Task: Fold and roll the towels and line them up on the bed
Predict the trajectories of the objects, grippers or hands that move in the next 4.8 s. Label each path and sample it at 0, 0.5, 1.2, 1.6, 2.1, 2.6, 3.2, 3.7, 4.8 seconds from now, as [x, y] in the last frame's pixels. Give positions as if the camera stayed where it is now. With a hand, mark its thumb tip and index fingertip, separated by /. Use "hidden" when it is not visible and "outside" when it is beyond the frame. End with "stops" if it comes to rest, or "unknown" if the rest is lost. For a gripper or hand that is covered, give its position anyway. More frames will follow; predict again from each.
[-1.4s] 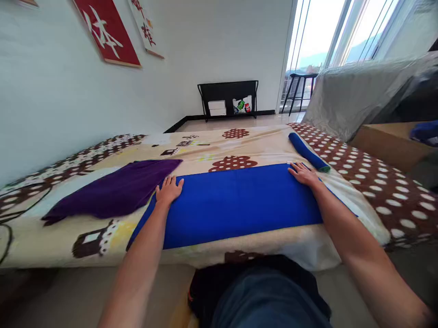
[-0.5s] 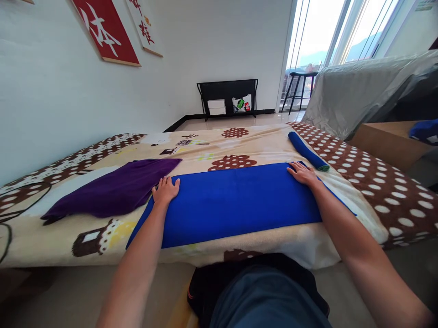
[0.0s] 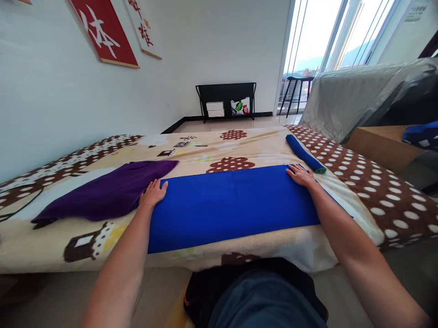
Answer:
left hand: [167, 182]/[160, 179] [233, 179]/[234, 170] [202, 181]/[199, 174] [178, 181]/[173, 177] [218, 181]/[220, 168] [235, 182]/[237, 175] [236, 181]/[236, 175] [232, 201]/[232, 190] [238, 211]/[240, 195]
right hand: [287, 170]/[289, 166] [238, 181]/[231, 175] [284, 172]/[281, 167] [291, 170]/[293, 165] [257, 171]/[253, 164] [237, 181]/[232, 176] [237, 181]/[232, 176] [246, 199]/[244, 188] [244, 209]/[236, 195]

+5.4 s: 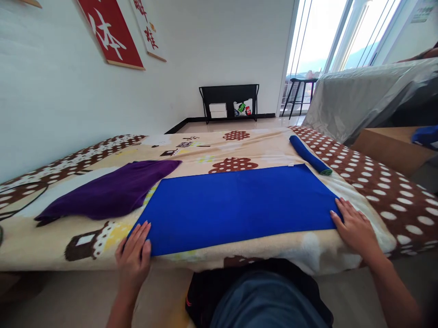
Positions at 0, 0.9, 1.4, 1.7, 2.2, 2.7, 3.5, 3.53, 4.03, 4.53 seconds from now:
blue towel: [240, 203] [240, 203] [240, 203] [240, 203] [240, 203] [240, 203] [244, 193] [247, 189] [236, 126] [237, 116]
left hand: [151, 240]/[152, 222] [194, 181]/[188, 175] [181, 182]/[173, 178] [164, 228]/[163, 211] [139, 266]/[128, 248] [231, 168]/[233, 171] [229, 153]/[229, 154] [226, 149]/[226, 151] [139, 44]/[148, 44] [132, 41]/[135, 41]
right hand: [335, 214]/[338, 199] [280, 174]/[280, 167] [292, 171]/[296, 164] [317, 204]/[317, 191] [347, 233]/[351, 220] [254, 244]/[246, 228] [269, 237]/[259, 224] [278, 229]/[270, 216] [382, 31]/[365, 50] [352, 32]/[339, 62]

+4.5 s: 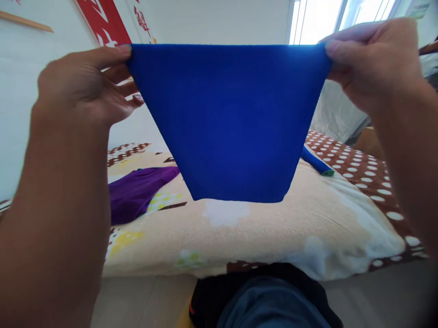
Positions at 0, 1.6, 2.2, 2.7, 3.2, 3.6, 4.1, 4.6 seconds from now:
blue towel: [233, 123] hidden [239, 139] [244, 185] [247, 197] stops

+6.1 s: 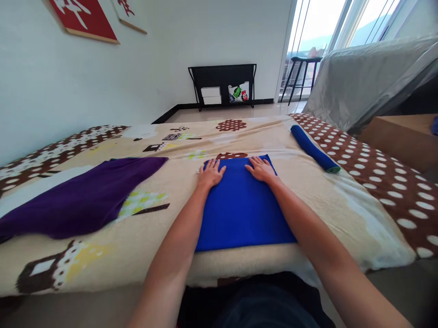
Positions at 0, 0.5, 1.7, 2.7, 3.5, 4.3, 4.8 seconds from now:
left hand: [225, 168]/[221, 161] [239, 171]/[237, 163] [240, 223]/[246, 203] [182, 255]/[197, 245] [182, 255]/[183, 246] [186, 259]/[195, 250] [185, 265]/[194, 251]
right hand: [246, 167]/[248, 160] [243, 169]/[244, 161] [257, 220]/[251, 205] [309, 239]/[296, 232] [311, 241]/[306, 238] [308, 240]/[299, 237] [304, 241]/[301, 241]

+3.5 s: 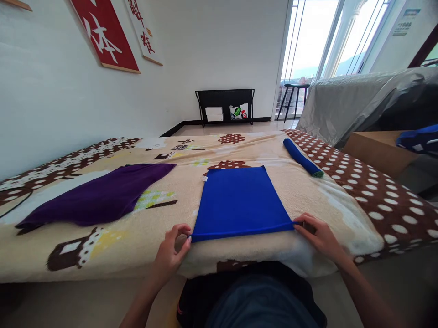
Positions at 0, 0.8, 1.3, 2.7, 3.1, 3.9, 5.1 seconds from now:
left hand: [189, 237]/[190, 231] [192, 240]/[200, 233] [191, 244]/[199, 234] [237, 251]/[247, 232] [236, 250]/[246, 233] [196, 244]/[203, 232] [194, 236]/[199, 231]
right hand: [295, 226]/[292, 225] [294, 228]/[287, 226] [290, 227]/[288, 228] [266, 232]/[260, 217] [238, 244]/[233, 221] [289, 235]/[281, 221] [291, 222]/[286, 220]

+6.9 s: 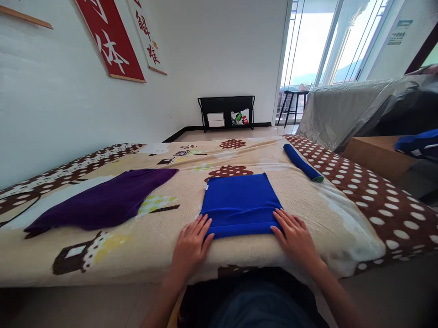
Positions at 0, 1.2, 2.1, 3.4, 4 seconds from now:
left hand: [213, 235]/[214, 220] [197, 245]/[207, 232] [196, 236]/[205, 225] [206, 223]/[209, 214] [217, 219]/[217, 209]
right hand: [272, 227]/[271, 213] [287, 233]/[279, 224] [288, 221]/[284, 218] [278, 214]/[276, 206] [268, 210]/[265, 203]

